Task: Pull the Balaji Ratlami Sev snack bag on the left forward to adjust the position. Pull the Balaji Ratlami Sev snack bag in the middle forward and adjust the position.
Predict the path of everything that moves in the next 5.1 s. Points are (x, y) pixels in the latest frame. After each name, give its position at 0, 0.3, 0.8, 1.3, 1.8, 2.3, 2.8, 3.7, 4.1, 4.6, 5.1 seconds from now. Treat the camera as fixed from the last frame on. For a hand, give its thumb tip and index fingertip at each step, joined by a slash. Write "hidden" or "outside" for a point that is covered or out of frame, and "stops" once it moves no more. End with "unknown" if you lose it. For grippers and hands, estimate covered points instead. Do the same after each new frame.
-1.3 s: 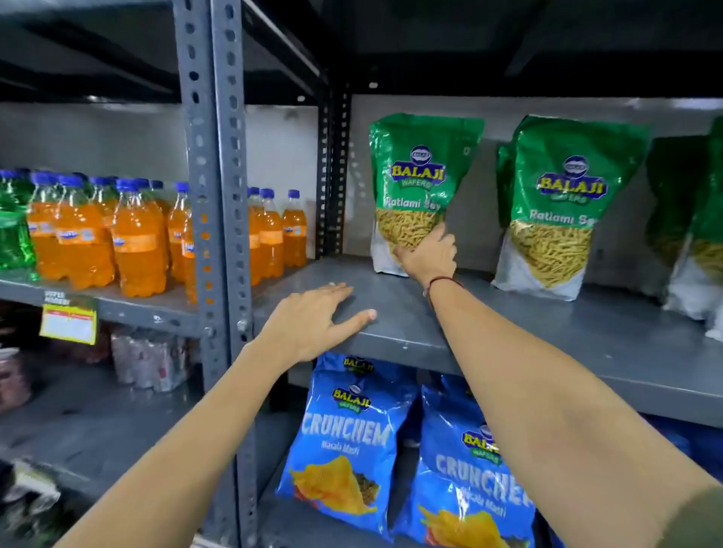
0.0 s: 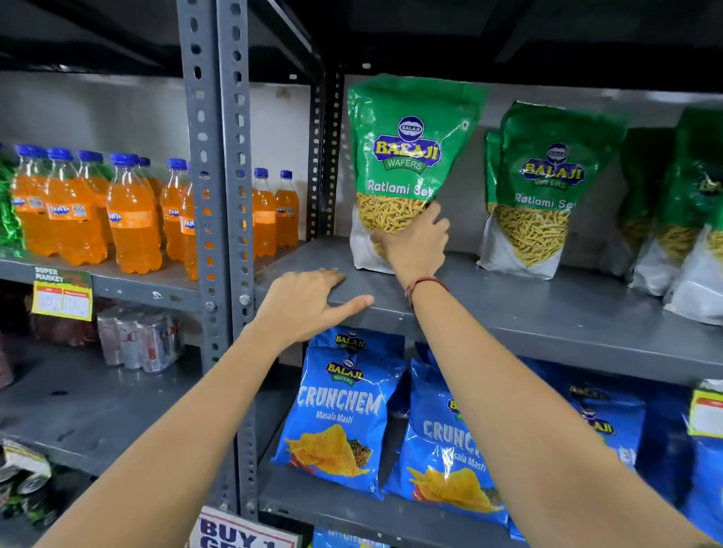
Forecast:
green Balaji Ratlami Sev bag: (546, 190) (546, 190) (546, 190) (546, 190) (546, 190) (546, 190) (545, 189) (548, 188) (568, 187) (609, 187) (636, 190)
left hand: (372, 299)/(343, 274) (365, 317)/(323, 289) (362, 316)/(327, 292) (360, 314)/(331, 289) (363, 315)/(327, 279) (484, 308)/(467, 297) (525, 312)/(482, 319) (527, 308)/(485, 315) (554, 329)/(486, 320) (554, 345)/(483, 325) (550, 346)/(483, 321)
right hand: (371, 229)/(426, 211) (366, 242)/(435, 214) (358, 252)/(442, 213) (359, 249)/(442, 202) (359, 244)/(442, 202) (501, 215)/(559, 202) (509, 244)/(575, 230) (515, 242)/(569, 238) (530, 254)/(585, 249) (562, 280)/(615, 263) (597, 286)/(701, 237)

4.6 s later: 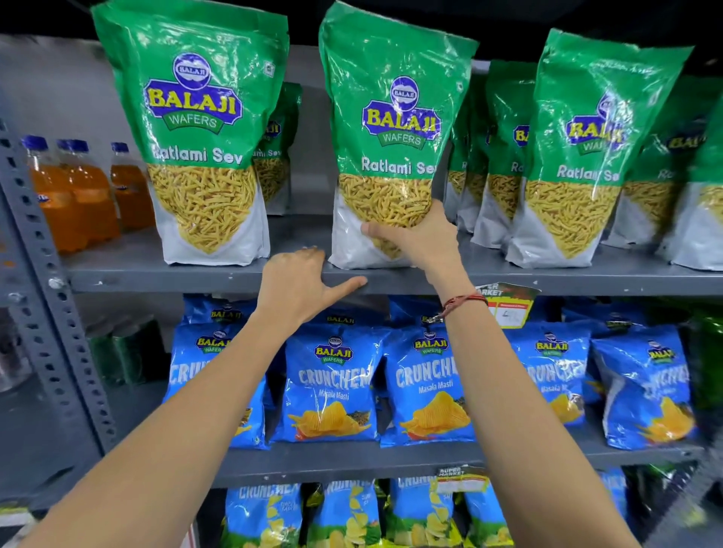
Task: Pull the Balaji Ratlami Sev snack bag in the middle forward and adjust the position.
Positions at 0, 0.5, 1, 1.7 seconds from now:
right hand: (361, 223)/(414, 206) (373, 224)/(450, 177) (345, 222)/(415, 167) (348, 219)/(416, 168)

